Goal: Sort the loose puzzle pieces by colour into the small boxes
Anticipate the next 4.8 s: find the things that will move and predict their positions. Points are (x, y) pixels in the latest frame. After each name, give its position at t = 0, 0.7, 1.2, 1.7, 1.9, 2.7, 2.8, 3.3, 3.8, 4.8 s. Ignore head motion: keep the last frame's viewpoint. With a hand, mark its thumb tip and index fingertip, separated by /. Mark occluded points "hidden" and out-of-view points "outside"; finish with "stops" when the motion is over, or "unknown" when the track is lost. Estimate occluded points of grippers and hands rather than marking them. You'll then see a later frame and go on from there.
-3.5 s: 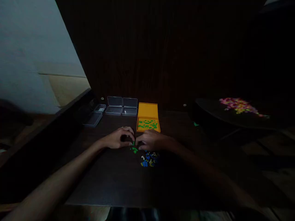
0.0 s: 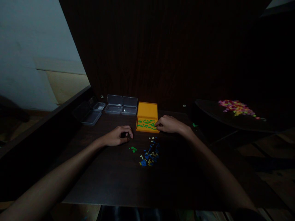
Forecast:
left hand: (130, 139)/(132, 140) (128, 142)/(132, 140) (130, 146)/(134, 142) (130, 151)/(133, 145) (130, 151)/(132, 147) (132, 148)/(132, 147) (132, 146)/(132, 146) (134, 142)/(133, 144) (131, 145)/(133, 145) (132, 143)/(134, 143)
right hand: (158, 128)/(155, 129) (158, 127)/(152, 126) (158, 127)/(153, 127) (159, 126)/(154, 128) (154, 129)/(150, 129) (137, 149)/(133, 149) (138, 148)/(133, 149) (139, 146)/(134, 147) (137, 152)/(135, 147) (140, 150)/(138, 149)

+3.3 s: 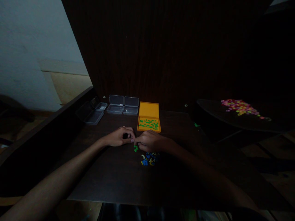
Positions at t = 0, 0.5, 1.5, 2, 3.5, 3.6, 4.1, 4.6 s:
small green puzzle piece: (136, 146) (136, 146) (136, 146) (136, 146) (136, 144) (136, 143) (135, 142) (156, 120)
right hand: (140, 145)/(136, 146) (139, 151)/(137, 147) (141, 149)/(139, 149) (141, 148)/(139, 150) (138, 145)/(138, 144) (138, 145)/(137, 143) (137, 144)/(135, 146) (157, 119)/(156, 120)

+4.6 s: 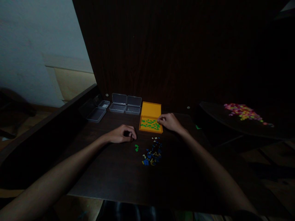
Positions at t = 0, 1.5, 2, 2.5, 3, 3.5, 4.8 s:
left hand: (132, 140)/(136, 141) (133, 148)/(136, 144) (133, 147)/(137, 144) (134, 147)/(137, 144) (134, 147)/(137, 144) (133, 149)/(137, 144) (136, 150)/(135, 144)
right hand: (158, 120)/(157, 121) (161, 123)/(157, 123) (160, 123)/(156, 123) (160, 123)/(156, 122) (162, 122)/(158, 122) (162, 122)/(158, 123) (139, 148)/(136, 145)

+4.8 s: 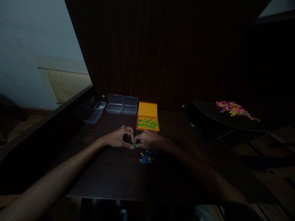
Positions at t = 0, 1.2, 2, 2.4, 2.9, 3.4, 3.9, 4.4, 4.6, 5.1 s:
small green puzzle piece: (135, 144) (136, 144) (136, 143) (136, 143) (137, 142) (137, 142) (137, 143) (138, 141) (140, 135) (142, 121)
right hand: (137, 147)/(134, 145) (140, 145)/(138, 145) (142, 144)/(141, 144) (139, 144)/(139, 143) (142, 142)/(140, 141) (141, 143)/(139, 143) (138, 145)/(136, 143) (139, 145)/(137, 143) (142, 135)/(141, 135) (142, 123)/(141, 123)

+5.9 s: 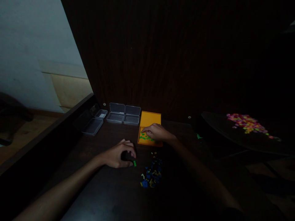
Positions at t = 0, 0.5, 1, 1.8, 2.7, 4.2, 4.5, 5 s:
small green puzzle piece: (135, 163) (135, 163) (135, 163) hidden (136, 157) (147, 138) (147, 137) hidden
left hand: (132, 166)/(135, 160) (131, 166)/(135, 160) (132, 167)/(136, 161) (138, 165)/(137, 165) (136, 160)/(138, 158) (146, 140)/(147, 142) (145, 139)/(146, 142) (140, 131)/(146, 133)
right hand: (147, 133)/(142, 133) (146, 131)/(141, 131) (148, 135)/(143, 135) (172, 141)/(166, 141) (170, 143)/(164, 144) stops

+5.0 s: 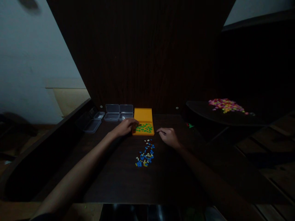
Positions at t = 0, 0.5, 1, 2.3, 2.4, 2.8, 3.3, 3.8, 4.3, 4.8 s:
yellow hinged box: (143, 122) (143, 122) (144, 122) (143, 123) (143, 122) (144, 122) (145, 120) (146, 118) stops
left hand: (134, 125)/(139, 126) (135, 132)/(138, 130) (140, 137)/(141, 130) (139, 136)/(135, 118) (139, 136)/(134, 118) (139, 136)/(136, 120) (138, 133)/(137, 120) (137, 130)/(138, 124) (137, 128)/(138, 124) (126, 125)/(128, 119)
right hand: (160, 132)/(156, 134) (160, 131)/(155, 130) (151, 136)/(151, 130) (155, 123)/(154, 119) (154, 121)/(154, 118) (151, 119)/(150, 116) (153, 116)/(152, 113) (154, 114)/(154, 111) (152, 114)/(153, 113) (158, 113)/(156, 114)

